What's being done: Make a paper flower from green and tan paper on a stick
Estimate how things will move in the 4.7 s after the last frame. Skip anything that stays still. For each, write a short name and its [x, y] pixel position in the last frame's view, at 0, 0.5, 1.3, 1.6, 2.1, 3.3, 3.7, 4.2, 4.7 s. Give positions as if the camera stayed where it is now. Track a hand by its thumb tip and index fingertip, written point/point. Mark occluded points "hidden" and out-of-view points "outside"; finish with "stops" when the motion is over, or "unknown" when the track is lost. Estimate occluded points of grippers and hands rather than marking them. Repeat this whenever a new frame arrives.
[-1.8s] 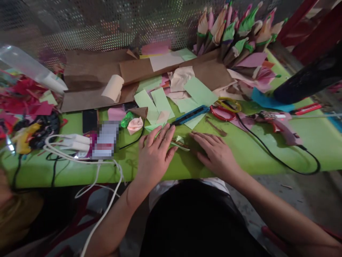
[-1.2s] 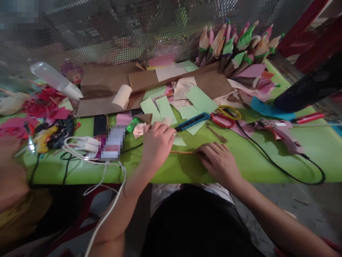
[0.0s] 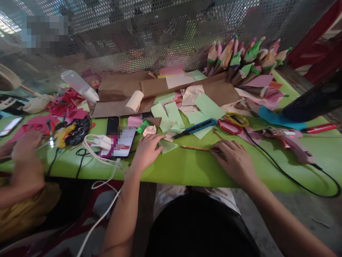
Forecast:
green paper triangle: [168, 146] [168, 155] [186, 150] [194, 159] [186, 154] [189, 154] [189, 153] [188, 151] [187, 150]
thin wooden stick: [199, 148] [199, 147] hidden hidden [203, 150] [203, 146] [194, 151] [193, 158] [195, 158]
left hand: [160, 146]/[166, 138] [163, 151]/[162, 152] [188, 156]/[180, 146] [191, 160]/[192, 150] [185, 163]/[190, 154] [178, 159]/[189, 158] [178, 157]/[183, 158] [182, 161]/[189, 157] [185, 161]/[193, 156]
right hand: [213, 149]/[212, 151] [213, 152]/[210, 149] [195, 159]/[194, 147] [203, 154]/[195, 154] [195, 162]/[186, 154] [209, 149]/[210, 150] [204, 153]/[203, 154] [198, 163]/[197, 162] [199, 165]/[199, 167]

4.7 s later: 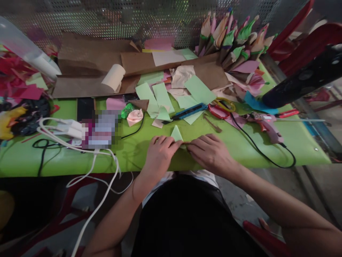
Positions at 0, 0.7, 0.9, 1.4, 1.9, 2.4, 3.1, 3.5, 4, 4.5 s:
left hand: [175, 147]/[182, 142] [178, 145]/[180, 145] [179, 144]/[181, 144] [178, 145]/[181, 143] [176, 147]/[181, 144] [177, 150]/[183, 148] [177, 161]/[183, 148] [177, 161]/[182, 147] [178, 156]/[182, 143] [179, 155]/[182, 141]
right hand: [189, 151]/[189, 153] [188, 139]/[188, 142] [189, 143]/[186, 142] [188, 144]/[186, 143] [189, 143]/[186, 144] [187, 145]/[186, 146] [186, 146]/[186, 150] [189, 147]/[185, 149] [191, 146]/[184, 141] [191, 149]/[182, 143]

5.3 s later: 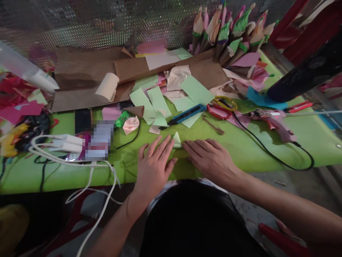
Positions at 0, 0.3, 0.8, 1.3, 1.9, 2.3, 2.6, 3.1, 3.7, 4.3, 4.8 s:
green paper triangle: [177, 141] [177, 140] [177, 138] [179, 133] stops
left hand: [175, 158]/[176, 141] [177, 163]/[179, 147] [178, 158]/[180, 142] [179, 149]/[179, 131] [174, 150]/[176, 135] [176, 148]/[176, 133] [176, 147]/[177, 132] [179, 149]/[177, 132] [179, 149]/[176, 132] [179, 145]/[176, 130] [175, 134]/[176, 133]
right hand: [189, 155]/[183, 145] [188, 152]/[183, 144] [188, 159]/[181, 147] [184, 148]/[180, 136] [183, 147]/[180, 134] [189, 145]/[183, 133] [185, 148]/[182, 134] [184, 150]/[181, 135] [184, 149]/[182, 135] [185, 146]/[182, 132] [188, 140]/[182, 132]

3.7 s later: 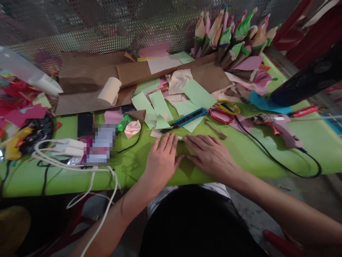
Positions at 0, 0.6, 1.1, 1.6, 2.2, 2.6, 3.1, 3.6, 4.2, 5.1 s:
thin wooden stick: hidden hidden hidden [184, 135] [184, 137] hidden hidden hidden hidden [190, 138]
left hand: [180, 154]/[178, 136] [181, 150]/[178, 134] [177, 138]/[178, 137] [176, 134]/[175, 138] [175, 134]/[174, 139] [174, 151]/[178, 143] [177, 155]/[180, 140] [180, 155]/[180, 141] [179, 153]/[179, 138] [174, 144]/[175, 126]
right hand: [187, 154]/[184, 140] [187, 151]/[184, 136] [190, 145]/[184, 137] [191, 142]/[184, 138] [188, 137]/[187, 141] [190, 149]/[184, 146] [188, 152]/[183, 142] [187, 153]/[183, 142] [187, 150]/[183, 140] [193, 140]/[189, 136]

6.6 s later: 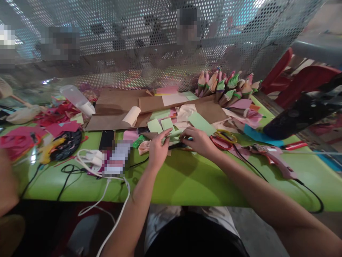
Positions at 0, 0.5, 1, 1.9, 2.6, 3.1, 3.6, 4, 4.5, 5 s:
green paper triangle: [175, 134] [170, 131] [174, 125] [178, 130] [172, 131] [179, 136] [183, 131] stops
left hand: [168, 138]/[173, 129] [167, 136]/[165, 128] [173, 128]/[170, 119] [168, 134]/[174, 128] [175, 133]/[169, 131] [182, 139]/[180, 129] [184, 137]/[183, 135] [183, 138]/[184, 134] [179, 137]/[176, 141] [178, 136]/[179, 137]
right hand: [183, 139]/[180, 141] [183, 139]/[182, 138] [183, 136]/[184, 135] [185, 131]/[187, 132] [185, 133]/[185, 132] [181, 139]/[183, 137] [183, 132]/[189, 134] [182, 135]/[189, 135] [184, 130]/[187, 132] [183, 134]/[183, 131]

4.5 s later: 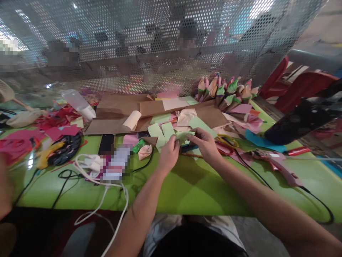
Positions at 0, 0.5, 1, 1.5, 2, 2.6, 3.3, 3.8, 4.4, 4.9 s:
green paper triangle: [184, 137] [183, 138] [184, 137] [185, 137] [186, 138] [187, 137] [194, 163] stops
pink hot glue gun: [277, 161] [277, 161] [277, 161] [277, 161] [277, 161] [277, 161] [277, 161] [286, 162] [302, 153] [227, 132]
thin green paper petal: hidden hidden hidden hidden hidden hidden [173, 133] [175, 138] [177, 142] [179, 144]
left hand: [180, 142]/[177, 146] [179, 140]/[180, 142] [180, 141]/[181, 140] [181, 137]/[179, 139] [178, 136]/[177, 140] [179, 138]/[176, 138] [168, 135]/[163, 133] [170, 134]/[168, 134] [173, 138]/[174, 139] [176, 141]/[175, 141]
right hand: [185, 135]/[188, 136] [184, 139]/[184, 136] [186, 134]/[189, 137] [187, 133]/[191, 136] [187, 134]/[191, 137] [188, 131]/[189, 135] [204, 157]/[198, 153] [267, 165]/[279, 166] [288, 162]/[288, 160] [220, 139]/[215, 139]

